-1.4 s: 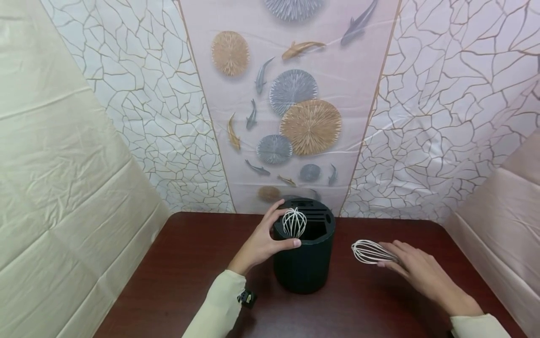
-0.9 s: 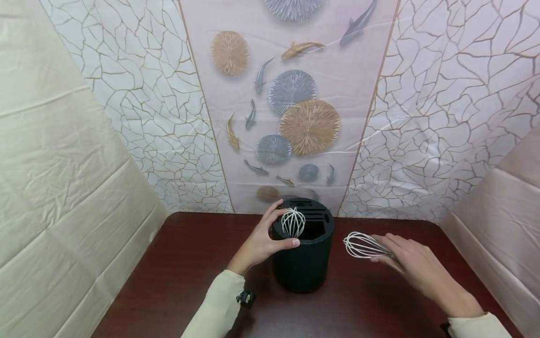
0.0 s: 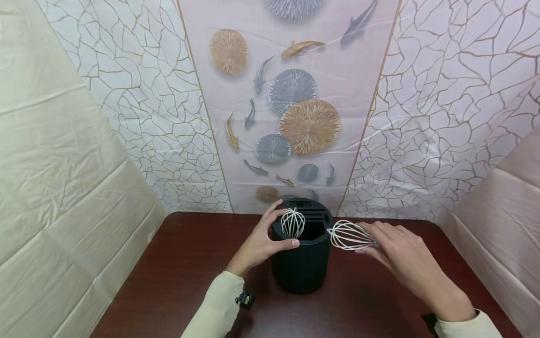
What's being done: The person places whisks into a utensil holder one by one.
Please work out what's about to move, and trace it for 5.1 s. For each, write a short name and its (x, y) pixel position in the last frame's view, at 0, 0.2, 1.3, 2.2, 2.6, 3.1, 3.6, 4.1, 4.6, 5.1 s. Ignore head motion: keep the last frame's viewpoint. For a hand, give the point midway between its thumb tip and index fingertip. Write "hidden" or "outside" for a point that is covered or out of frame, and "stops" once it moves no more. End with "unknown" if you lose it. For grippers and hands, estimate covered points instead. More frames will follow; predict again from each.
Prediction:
white wire whisk: (355, 237) (354, 234) (346, 208) (340, 190) (329, 199) (327, 209) (326, 214) (319, 220) (315, 224) (316, 224)
right hand: (363, 235) (359, 233) (350, 213) (340, 192) (330, 201) (336, 202) (331, 207) (322, 213) (319, 219) (320, 220)

